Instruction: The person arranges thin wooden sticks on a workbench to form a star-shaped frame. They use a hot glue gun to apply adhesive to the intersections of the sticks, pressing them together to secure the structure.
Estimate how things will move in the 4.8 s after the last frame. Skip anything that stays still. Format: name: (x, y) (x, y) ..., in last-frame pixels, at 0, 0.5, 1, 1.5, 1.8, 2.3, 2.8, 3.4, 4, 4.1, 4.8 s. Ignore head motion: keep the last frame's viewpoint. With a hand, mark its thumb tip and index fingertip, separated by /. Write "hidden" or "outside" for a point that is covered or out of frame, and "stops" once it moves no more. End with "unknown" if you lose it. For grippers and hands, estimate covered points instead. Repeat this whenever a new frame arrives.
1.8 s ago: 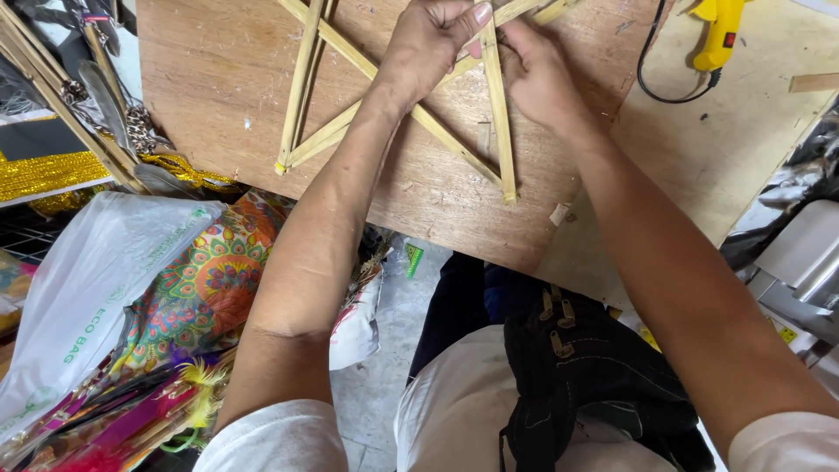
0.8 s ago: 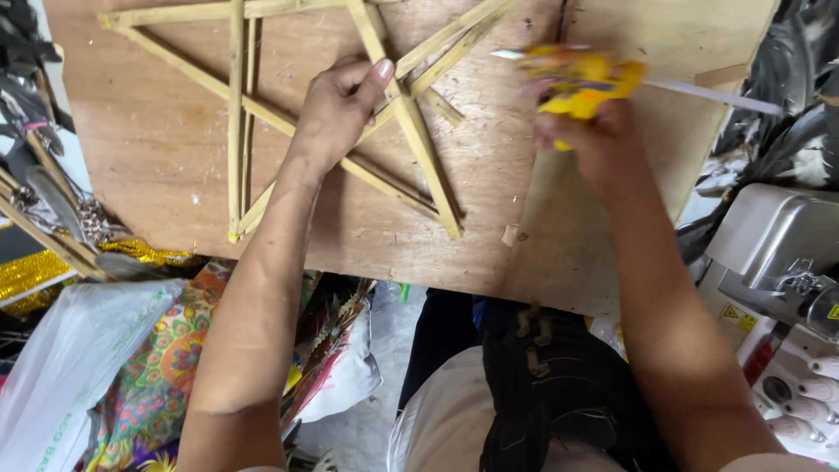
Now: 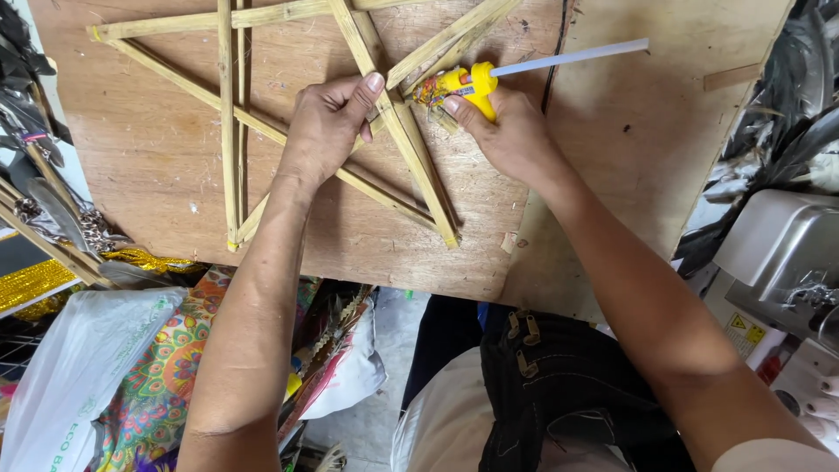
star-shaped wooden stick frame: (308, 79) (306, 78) (308, 77) (308, 78) (307, 77) (289, 54) (297, 91) (274, 101) (284, 113) (284, 115) (296, 107)
yellow hot glue gun: (465, 88) (464, 87) (456, 112) (447, 132) (465, 126) (561, 102) (475, 97) (426, 118) (399, 144) (406, 141) (430, 129)
left hand: (380, 76)/(358, 125) (381, 75)/(356, 124) (381, 77)/(353, 119) (382, 75)/(358, 120) (381, 75)/(374, 113) (328, 56)/(326, 70) (305, 144)/(304, 122) (245, 144)/(254, 149) (248, 163)/(265, 157) (250, 162)/(266, 156) (262, 154)/(281, 143)
right hand: (449, 102)/(475, 126) (451, 102)/(480, 125) (446, 132)/(473, 141) (438, 148)/(468, 123) (454, 147)/(469, 145) (558, 99)/(542, 129) (458, 107)/(456, 131) (420, 137)/(423, 164) (419, 164)/(441, 184) (417, 166)/(438, 180) (453, 156)/(478, 173)

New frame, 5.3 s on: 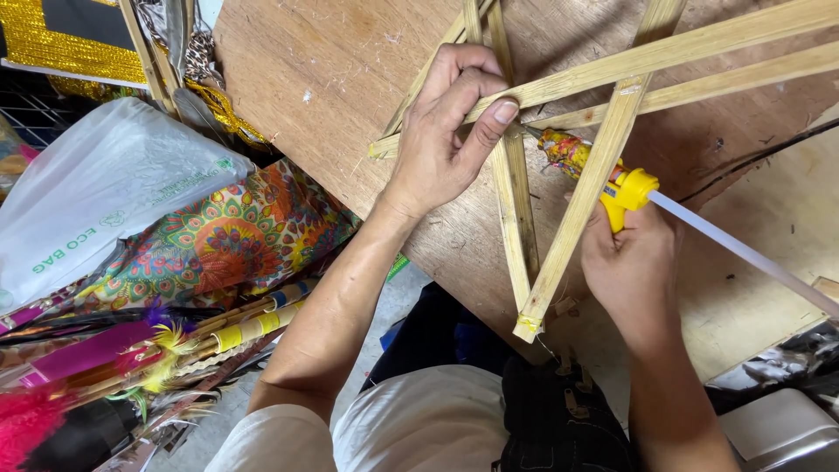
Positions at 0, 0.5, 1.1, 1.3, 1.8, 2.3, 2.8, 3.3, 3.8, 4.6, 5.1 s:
star-shaped wooden stick frame: (566, 85) (565, 84) (508, 56) (462, 31) (367, 26) (492, 228) (490, 240) (471, 214) (478, 7) (542, 21) (567, 36)
yellow hot glue gun: (611, 178) (619, 179) (664, 187) (648, 174) (605, 214) (607, 264) (609, 269) (581, 228) (746, 213) (721, 41) (791, 85)
left hand: (507, 104)/(510, 99) (505, 104)/(508, 99) (392, 45)/(433, 87) (371, 3)/(418, 56) (247, 14)/(320, 87) (300, 85)/(358, 129) (293, 77)/(363, 139) (316, 55)/(373, 126) (413, 66)/(439, 54) (511, 77)/(549, 61) (483, 39)/outside
right hand: (597, 208)/(595, 193) (600, 203)/(610, 185) (677, 213)/(617, 206) (662, 198)/(600, 207) (590, 243)/(552, 263) (555, 295)/(549, 284) (554, 302)/(546, 276) (582, 284)/(592, 319) (773, 249)/(689, 192) (757, 25)/(694, 23) (809, 52)/(781, 55)

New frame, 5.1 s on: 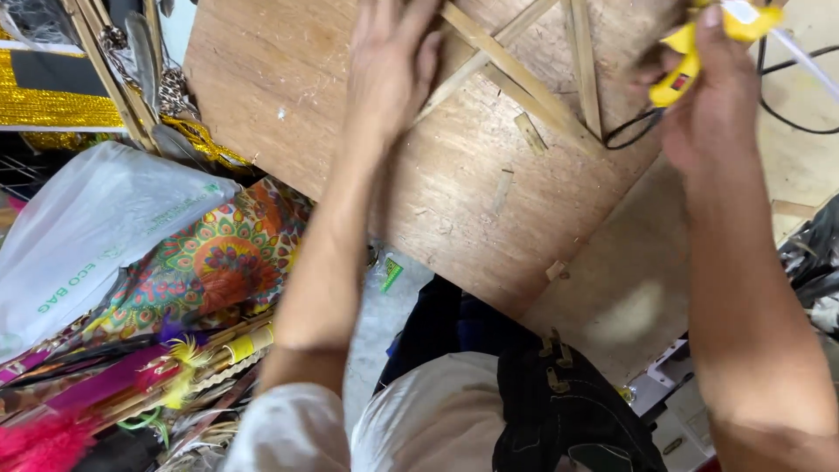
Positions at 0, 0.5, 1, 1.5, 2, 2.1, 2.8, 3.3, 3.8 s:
star-shaped wooden stick frame: (505, 26) (490, 53) (497, 60) (520, 67) (519, 52) (524, 47) outside outside outside
yellow hot glue gun: (701, 39) (689, 176) (641, 127) (668, 120) (690, 126) (684, 117) (733, 113) (773, 136) (656, 166)
left hand: (432, 40)/outside (488, 17)/(462, 18) (519, 10)/(489, 36) (533, 7)/(499, 28) outside/(476, 15) outside/(482, 13) outside (546, 47)/outside (528, 24)/(527, 39)
right hand: (708, 8)/(688, 16) (669, 191)/(644, 191) (608, 143)/(610, 169) (634, 134)/(621, 193) (656, 143)/(632, 193) (649, 137)/(639, 178) (695, 132)/(708, 192) (746, 167)/(735, 157) (656, 163)/(633, 181)

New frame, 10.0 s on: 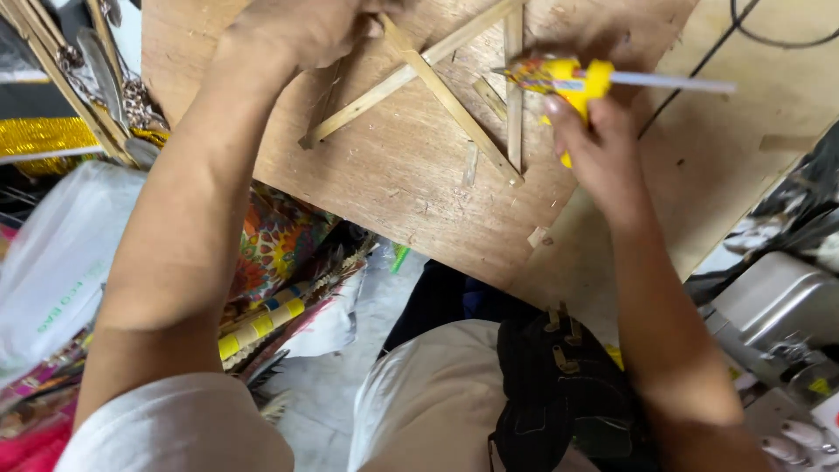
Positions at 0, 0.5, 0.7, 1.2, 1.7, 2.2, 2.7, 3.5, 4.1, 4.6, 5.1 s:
star-shaped wooden stick frame: (433, 39) (432, 42) (439, 27) outside outside outside outside outside outside outside outside
yellow hot glue gun: (564, 81) (517, 45) (519, 40) outside outside outside outside outside outside outside (704, 175)
left hand: (366, 25)/(404, 9) (548, 14)/(514, 9) outside outside outside outside outside outside outside (346, 38)/(339, 15) (373, 165)/(361, 190)
right hand: (552, 101)/(554, 134) (483, 65)/(485, 86) (485, 62)/(480, 86) (529, 40)/(548, 82) outside/(482, 4) (426, 1)/(468, 20) (418, 20)/(462, 25) (437, 30)/(469, 33) outside outside (678, 195)/(760, 164)

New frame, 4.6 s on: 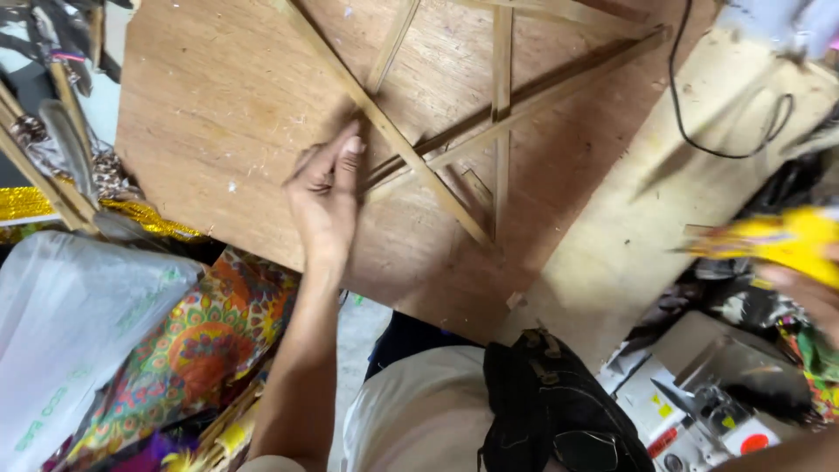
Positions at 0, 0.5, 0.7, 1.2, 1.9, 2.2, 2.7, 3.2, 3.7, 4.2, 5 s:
star-shaped wooden stick frame: (439, 79) (439, 79) (439, 79) (431, 66) (419, 69) (400, 66) (391, 88) (408, 157) (408, 116) (421, 117) (427, 122)
yellow hot glue gun: (780, 243) (655, 259) (654, 272) (664, 279) stops
left hand: (360, 146)/(354, 126) (373, 243)/(363, 269) (364, 247)/(367, 252) (351, 157)/(334, 136) (368, 198)/(358, 183) (347, 176)/(344, 163) (348, 204)/(342, 193) (336, 186)/(327, 173) (356, 206)/(345, 189) (367, 187)/(359, 177) (382, 203)/(363, 183)
right hand: (779, 286)/(805, 248) (632, 280)/(686, 251) (619, 296)/(677, 285) (484, 205)/(491, 204) (531, 188)/(530, 172) (527, 188)/(529, 180) (525, 184)/(527, 163) (512, 221)/(519, 201) (522, 208)/(524, 187) (501, 198)/(504, 185) (455, 204)/(452, 221)

